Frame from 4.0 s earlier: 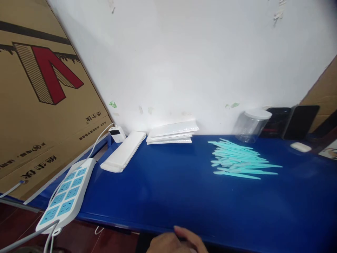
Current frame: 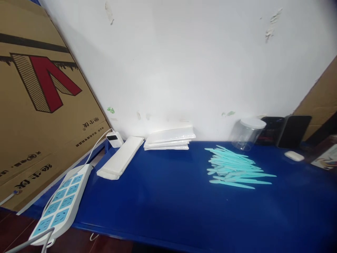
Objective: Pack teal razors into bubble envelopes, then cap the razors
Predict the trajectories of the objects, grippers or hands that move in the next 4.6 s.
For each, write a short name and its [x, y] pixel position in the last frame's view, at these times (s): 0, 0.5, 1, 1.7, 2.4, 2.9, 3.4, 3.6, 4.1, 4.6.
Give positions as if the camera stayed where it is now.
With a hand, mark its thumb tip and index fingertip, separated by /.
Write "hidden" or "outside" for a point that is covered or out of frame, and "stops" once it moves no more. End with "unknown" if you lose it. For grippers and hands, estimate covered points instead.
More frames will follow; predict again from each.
white bubble envelope: [171, 134] [171, 134] [171, 134] [174, 134] [181, 143] [176, 146] [196, 174] [186, 151] [199, 160] [186, 155]

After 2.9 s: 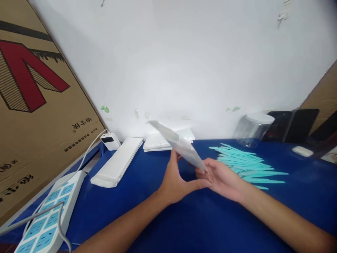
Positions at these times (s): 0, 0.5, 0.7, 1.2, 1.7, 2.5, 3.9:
white bubble envelope: [179, 145] [203, 175] [190, 151] [205, 160] [190, 155] [187, 159] [175, 156]
left hand: [207, 184]/[185, 145] [185, 166]/[186, 157] [181, 165]/[184, 152] [177, 173]/[181, 155] [170, 161]/[170, 140] [170, 144]/[172, 142] [170, 146]/[158, 136]
right hand: [199, 163]/[201, 167] [196, 163]/[194, 162] [205, 164]/[205, 162] [211, 154]/[217, 149] [203, 158]/[198, 155] [195, 167]/[193, 167] [194, 168]/[203, 172]

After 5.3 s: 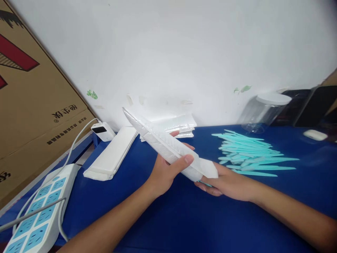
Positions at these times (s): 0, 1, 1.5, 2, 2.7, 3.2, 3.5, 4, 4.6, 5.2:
white bubble envelope: [170, 148] [153, 141] [153, 142] [158, 144] [166, 143] [170, 142] [177, 144] [171, 140] hidden [157, 144]
teal razor: hidden hidden [185, 156] [187, 161] [193, 156] [199, 151] [205, 154] [248, 111] hidden hidden
left hand: [192, 154]/[179, 134] [165, 132]/[164, 130] [161, 131]/[164, 131] [164, 133]/[167, 133] [165, 133]/[169, 133] [165, 133]/[171, 131] [168, 134]/[175, 132] [143, 125]/[163, 124] [169, 138]/[170, 123] [191, 169]/[178, 127]

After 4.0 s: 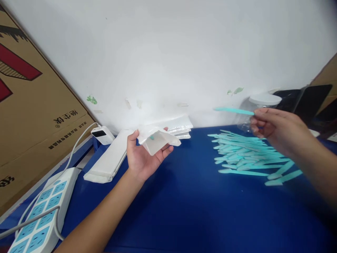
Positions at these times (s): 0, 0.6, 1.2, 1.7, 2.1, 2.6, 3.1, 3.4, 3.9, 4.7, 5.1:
white bubble envelope: [157, 139] hidden [150, 145] [127, 129] [104, 128] [109, 135] [107, 146] [114, 125] [118, 153] [106, 160] [106, 160]
white bubble envelope: [168, 122] [168, 122] [168, 122] [168, 122] [168, 122] [168, 122] [168, 122] [168, 122] [168, 122] [166, 127] [153, 138]
teal razor: [153, 138] hidden hidden [243, 138] hidden hidden hidden hidden hidden hidden hidden
left hand: [140, 128]/[159, 126] [164, 139]/[165, 125] [185, 168]/[173, 129] [149, 125]/[142, 119] [122, 122]/[119, 119] [111, 126]/[112, 128] [105, 136]/[104, 137] [104, 132]/[102, 129] [129, 142]/[128, 141] [150, 135]/[156, 131] [153, 131]/[157, 129]
right hand: [251, 114]/[254, 118] [250, 121]/[255, 133] [198, 160]/[194, 169] [242, 133]/[246, 134] [246, 136]/[251, 137] [244, 134]/[248, 137] [243, 135]/[246, 138] [243, 135]/[246, 137] [241, 136]/[244, 138] [229, 137]/[235, 143] [203, 144]/[187, 159]

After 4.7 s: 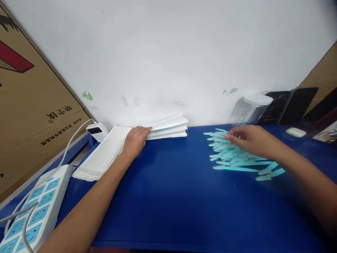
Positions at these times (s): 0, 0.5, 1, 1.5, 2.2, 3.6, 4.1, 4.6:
white bubble envelope: [162, 124] [152, 129] [208, 168] [192, 201] [164, 161] [139, 146] [142, 150] [142, 152]
left hand: [147, 132]/[153, 129] [150, 128]/[153, 126] [152, 139]/[170, 143] [171, 144]/[197, 152] [142, 116]/[153, 117] [114, 123]/[121, 122] [119, 123]/[124, 125] [121, 124]/[128, 126]
right hand: [223, 136]/[228, 142] [198, 142]/[183, 157] [206, 143]/[201, 148] [187, 161]/[178, 174] [184, 174]/[170, 188] [228, 145]/[229, 151] unknown

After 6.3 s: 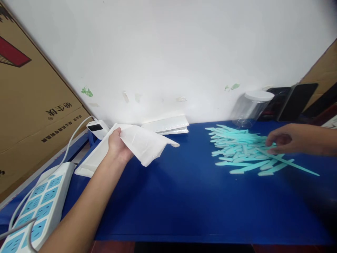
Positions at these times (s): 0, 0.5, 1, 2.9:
white bubble envelope: [145, 143] [147, 143] [150, 144] [121, 128]
teal razor: [287, 162] [286, 152] stops
right hand: [263, 150]/[268, 148] [266, 153]/[273, 152] [232, 138]/[230, 139] [247, 127]/[248, 128]

